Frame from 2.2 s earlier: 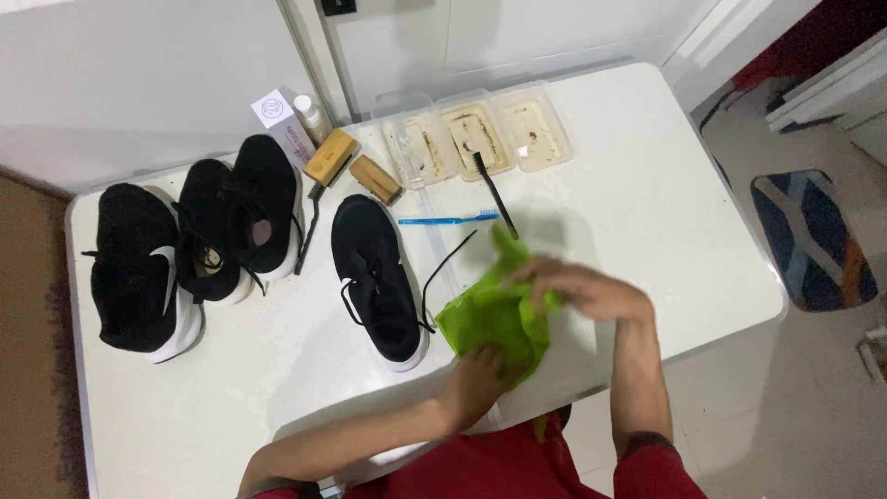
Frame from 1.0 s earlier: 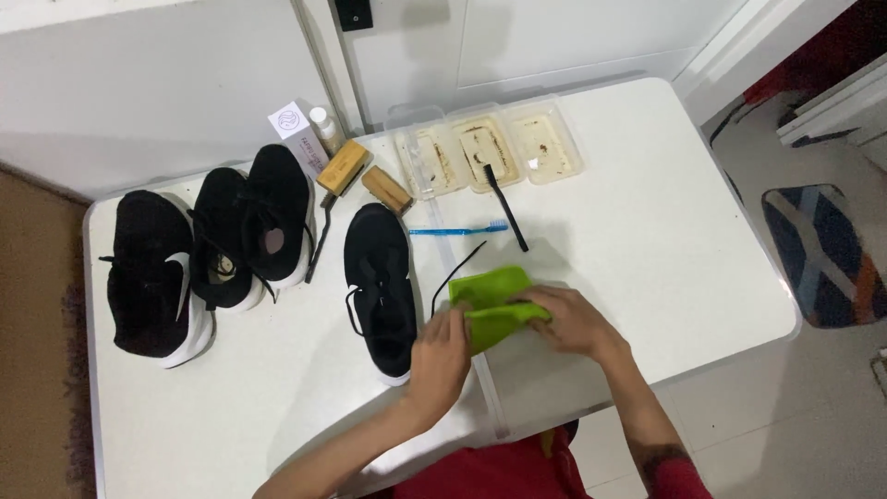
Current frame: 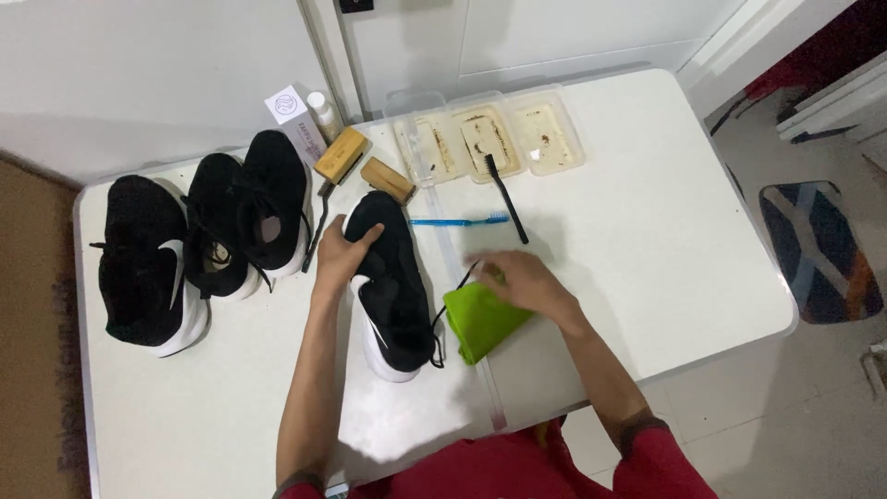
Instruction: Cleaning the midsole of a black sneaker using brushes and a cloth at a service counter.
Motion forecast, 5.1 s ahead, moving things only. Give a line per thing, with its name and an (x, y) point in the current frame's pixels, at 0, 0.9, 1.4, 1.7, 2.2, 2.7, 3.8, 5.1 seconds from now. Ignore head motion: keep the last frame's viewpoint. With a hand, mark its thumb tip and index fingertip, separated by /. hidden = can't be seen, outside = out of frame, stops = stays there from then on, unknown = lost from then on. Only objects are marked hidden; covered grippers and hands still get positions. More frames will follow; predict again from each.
black sneaker with white sole: (389, 284) (377, 217) (366, 216) (369, 221) (368, 218) (375, 223) (393, 214) (374, 213)
blue toothbrush: (460, 220) (438, 133) (439, 139) (446, 144) (443, 108) (446, 134) (445, 129) (449, 146)
left hand: (384, 225)/(362, 225) (362, 171)/(351, 150) (324, 157)/(322, 139) (381, 162)/(336, 135) (387, 170)/(340, 136) (398, 177)/(352, 146) (397, 171)/(351, 138) (383, 167)/(337, 134)
right hand: (479, 276)/(467, 262) (454, 148)/(446, 129) (433, 149)/(436, 149) (438, 144)/(439, 140) (426, 116)/(438, 119) (431, 137)/(432, 135) (413, 144)/(425, 151) (437, 148)/(437, 146)

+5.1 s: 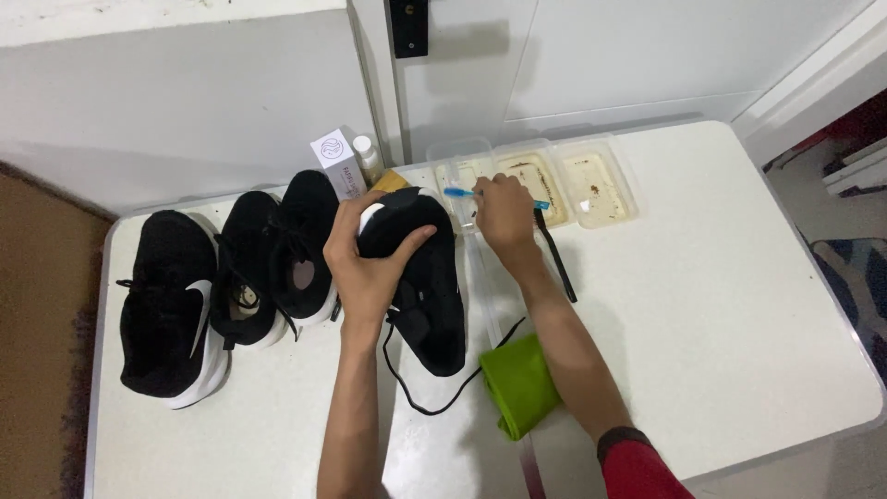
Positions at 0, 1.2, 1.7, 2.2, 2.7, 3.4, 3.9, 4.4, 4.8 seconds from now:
blue toothbrush: (495, 198) (494, 197) (498, 177) (519, 180) (480, 212) (484, 200) (482, 205) (491, 197) (506, 196)
left hand: (434, 227)/(387, 190) (442, 225)/(411, 188) (418, 220)/(391, 187) (424, 218)/(396, 174) (438, 227)/(419, 184) stops
right hand: (479, 197)/(479, 195) (463, 204)/(470, 215) (474, 184)/(475, 182) (469, 187)/(491, 190) (440, 213)/(442, 231) (448, 204)/(451, 219) (444, 213)/(445, 225) (449, 203)/(453, 214) (456, 202)/(462, 218)

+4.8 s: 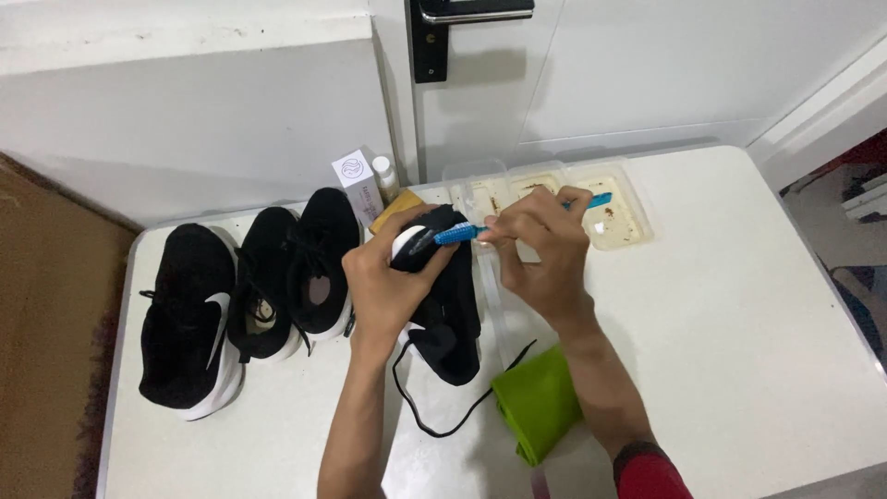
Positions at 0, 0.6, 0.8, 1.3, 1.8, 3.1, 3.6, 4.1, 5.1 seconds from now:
blue toothbrush: (523, 218) (504, 228) (518, 222) (513, 226) (507, 226) (524, 194) (539, 189) (512, 220) (513, 210)
right hand: (473, 223)/(479, 238) (463, 237)/(468, 240) (475, 228)/(479, 233) (471, 230)/(472, 237) (460, 240)/(469, 245) (496, 186)/(499, 190) (492, 187)/(502, 188) (464, 237)/(473, 233) (468, 225)/(478, 229)

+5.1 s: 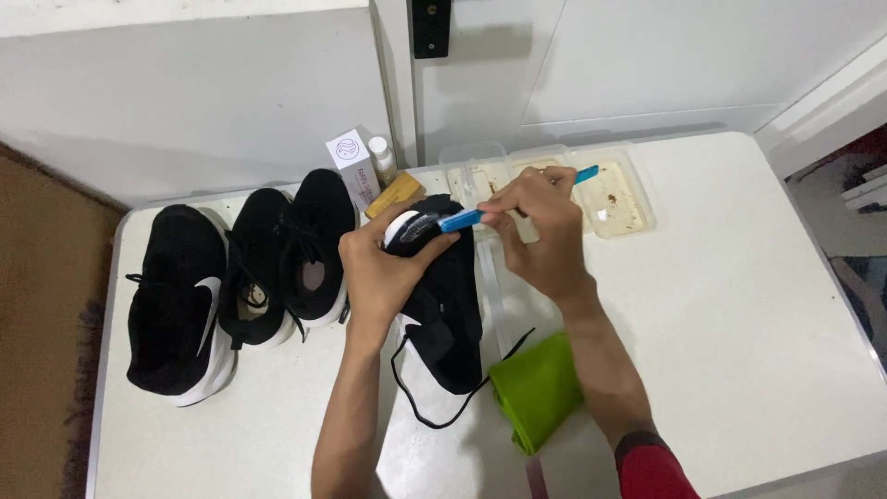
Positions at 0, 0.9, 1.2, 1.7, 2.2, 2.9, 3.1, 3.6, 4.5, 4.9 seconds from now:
right hand: (470, 213)/(481, 217) (473, 211)/(480, 218) (476, 210)/(479, 219) (468, 208)/(469, 228) (471, 210)/(477, 225) (474, 200)/(483, 213) (478, 194)/(485, 210) (489, 199)/(508, 222) (487, 197)/(504, 216) (485, 193)/(499, 215)

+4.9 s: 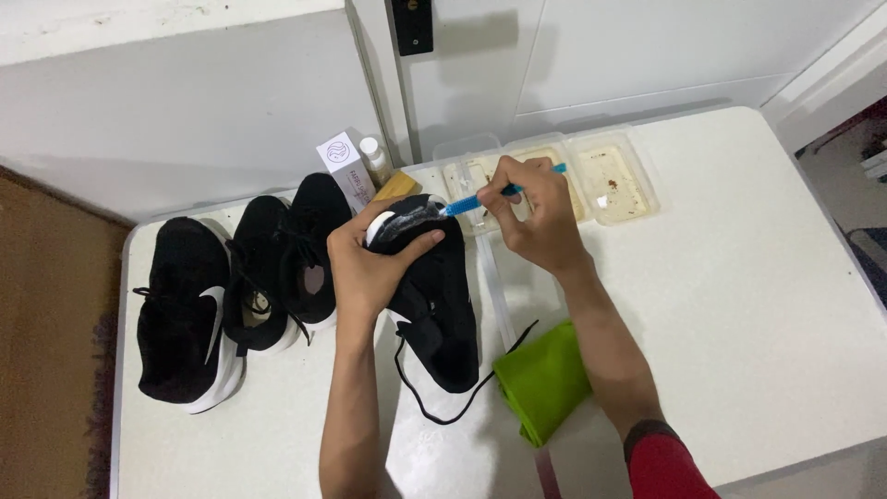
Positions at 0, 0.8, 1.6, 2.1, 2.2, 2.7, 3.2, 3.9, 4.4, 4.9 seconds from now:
blue toothbrush: (504, 190) (519, 179) (519, 198) (524, 193) (507, 206) (494, 209) (494, 218) (497, 225) (501, 211) (490, 210)
right hand: (473, 187)/(489, 208) (478, 181)/(494, 196) (500, 206)/(493, 201) (469, 204)/(487, 200) (452, 223)/(467, 219) (440, 225)/(444, 229) (442, 227)/(443, 239) (448, 225)/(448, 243) (448, 217)/(453, 231) (441, 227)/(449, 238)

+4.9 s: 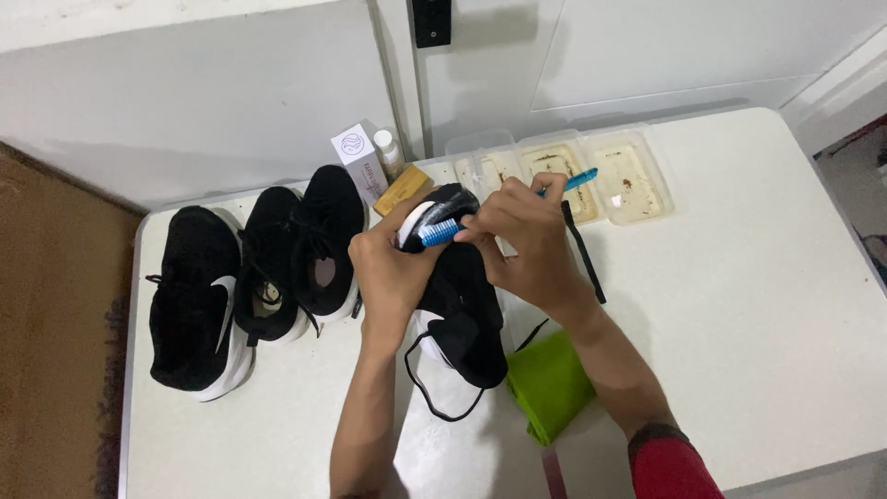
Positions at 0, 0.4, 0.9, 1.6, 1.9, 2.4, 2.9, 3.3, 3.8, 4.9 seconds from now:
black sneaker with white sole: (455, 287) (458, 287) (452, 285) (451, 305) (457, 316) (454, 318) (459, 314) (464, 313) (457, 314) (451, 315)
blue toothbrush: (509, 205) (505, 208) (555, 175) (537, 183) (509, 230) (504, 234) (538, 216) (532, 217) (518, 214) (513, 212)
left hand: (457, 232)/(435, 193) (455, 229)/(436, 193) (442, 224)/(437, 195) (450, 238)/(424, 206) (464, 252)/(428, 217) (463, 252)/(426, 219) (467, 247)/(425, 214) (467, 248)/(426, 215) (463, 246)/(422, 217) (439, 240)/(428, 222)
right hand: (457, 221)/(466, 232) (452, 219)/(469, 242) (521, 159)/(521, 160) (505, 178)/(509, 179) (460, 241)/(463, 254) (462, 234)/(449, 254) (488, 220)/(482, 240) (487, 218)/(479, 238) (482, 217)/(480, 222) (488, 219)/(495, 229)

